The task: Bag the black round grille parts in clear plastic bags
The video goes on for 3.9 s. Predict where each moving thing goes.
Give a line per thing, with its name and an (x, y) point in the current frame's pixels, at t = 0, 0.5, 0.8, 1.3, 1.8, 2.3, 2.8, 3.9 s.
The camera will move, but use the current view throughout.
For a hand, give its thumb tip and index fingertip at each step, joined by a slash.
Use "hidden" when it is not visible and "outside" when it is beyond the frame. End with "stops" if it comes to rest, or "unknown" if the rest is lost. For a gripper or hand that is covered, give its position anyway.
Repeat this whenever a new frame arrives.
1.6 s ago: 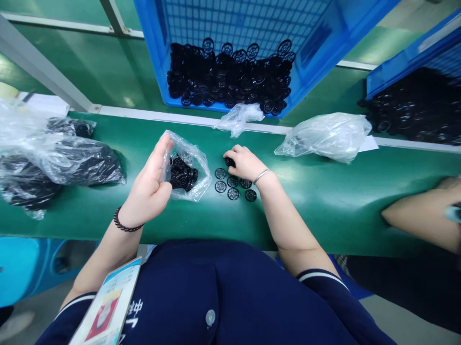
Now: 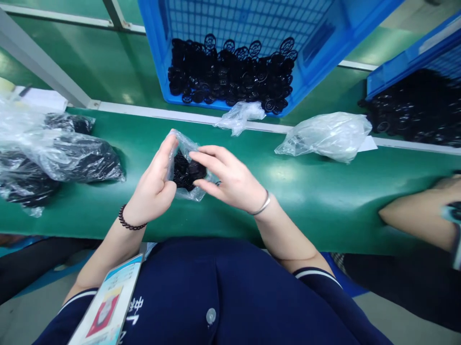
clear plastic bag of black grilles: (187, 170) (187, 168) (185, 171) (181, 168) (186, 168) (180, 168) (192, 164) (127, 229)
black round grille: (234, 193) (235, 193) (224, 188) hidden hidden hidden hidden hidden
black round grille: (250, 195) (250, 195) (250, 195) (250, 195) (248, 182) (190, 172) hidden hidden
black round grille: (247, 182) (247, 182) (247, 182) (247, 182) (247, 180) (189, 170) hidden hidden
left hand: (182, 177)/(174, 133) (178, 176)/(174, 132) (176, 177)/(168, 134) (172, 176)/(161, 133) (177, 175)/(167, 132) (172, 172)/(163, 132) (165, 176)/(155, 144) (70, 225)/(90, 159)
right hand: (201, 177)/(192, 156) (232, 197)/(231, 187) (225, 190)/(221, 182) (235, 181)/(240, 171) (246, 183)/(247, 176) (189, 172)/(189, 164) (213, 161)/(210, 156) unknown

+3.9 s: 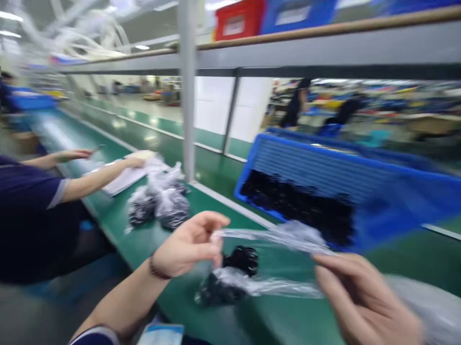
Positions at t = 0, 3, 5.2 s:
clear plastic bag of black grilles: (241, 268) (331, 293) (306, 316)
left hand: (232, 252)/(233, 227) outside (249, 241)/(246, 248)

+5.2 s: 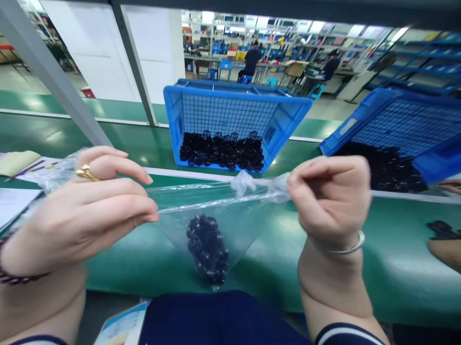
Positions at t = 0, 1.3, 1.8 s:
left hand: (152, 204)/(157, 211) (194, 211)/(199, 232) (214, 245)/(214, 246)
right hand: (285, 176)/(297, 173) (242, 200)/(233, 218) (218, 227)/(218, 216)

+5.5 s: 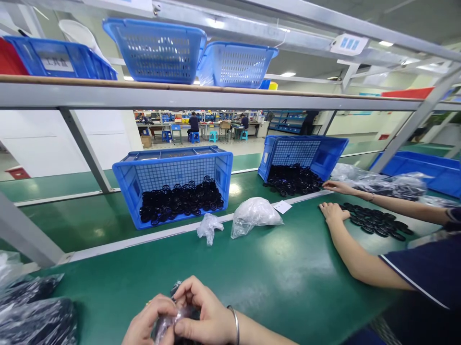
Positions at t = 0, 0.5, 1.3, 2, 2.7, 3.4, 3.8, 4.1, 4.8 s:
clear plastic bag of black grilles: (177, 318) (181, 333) (193, 326) (134, 283) (55, 286) stops
small crumpled clear plastic bag: (209, 227) (209, 227) (209, 227) (209, 227) (199, 235) (246, 231) stops
left hand: (166, 314)/(174, 312) (161, 311)/(172, 306) (142, 342)/(152, 340) (78, 271)/(84, 277) (116, 283)/(111, 275) (149, 243)/(140, 232) (140, 235)/(129, 221) (137, 237)/(138, 225) (133, 241)/(134, 232)
right hand: (175, 337)/(177, 298) (175, 305)/(176, 302) (193, 277)/(202, 281) (195, 292)/(195, 285) (202, 233)/(201, 229) (206, 231)/(207, 222) (225, 214)/(229, 203) (225, 214)/(227, 204) (227, 216)/(228, 209)

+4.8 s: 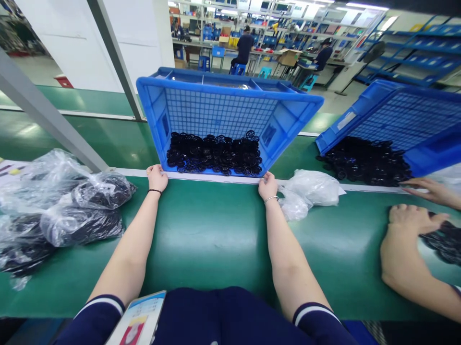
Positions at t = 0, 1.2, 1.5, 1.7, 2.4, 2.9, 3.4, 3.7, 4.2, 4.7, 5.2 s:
black round grille: hidden hidden hidden hidden hidden (198, 222) (197, 227) (198, 236) (196, 252) (194, 271) (194, 271)
black round grille: hidden hidden hidden hidden hidden (223, 228) (222, 233) (221, 239) (214, 264) stops
black round grille: hidden hidden hidden hidden hidden (210, 226) (210, 226) (210, 226) (210, 229) (196, 251) (194, 255)
black round grille: hidden hidden hidden hidden hidden hidden (211, 226) (211, 226) (215, 229) (207, 246) (208, 252)
black round grille: hidden hidden hidden hidden hidden (231, 215) (231, 215) (231, 215) (231, 215) (231, 215) (225, 236)
left hand: (163, 175)/(165, 167) (197, 173)/(196, 166) (197, 173)/(198, 166) (200, 173)/(200, 166) (204, 173)/(209, 170) (200, 180)/(209, 183) (190, 235)/(192, 231) (196, 246)/(201, 236) (207, 248)/(212, 237) (194, 257)/(193, 258) (186, 231)/(185, 231)
right hand: (261, 179)/(264, 171) (234, 172)/(237, 165) (228, 172)/(227, 167) (229, 171)/(227, 166) (222, 175)/(217, 168) (220, 189)/(210, 188) (227, 236)/(227, 234) (222, 249)/(222, 248) (219, 242)/(212, 234) (211, 260)/(205, 250) (226, 245)/(224, 237)

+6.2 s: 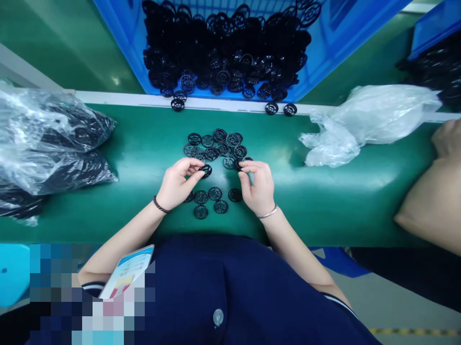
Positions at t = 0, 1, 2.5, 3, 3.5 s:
left hand: (202, 171)/(204, 167) (200, 161)/(198, 161) (182, 158)/(182, 156) (194, 169)/(194, 168) (211, 160)/(215, 155)
right hand: (241, 173)/(238, 171) (229, 167)/(229, 164) (204, 169)/(206, 166) (211, 171)/(211, 172) (222, 164)/(219, 157)

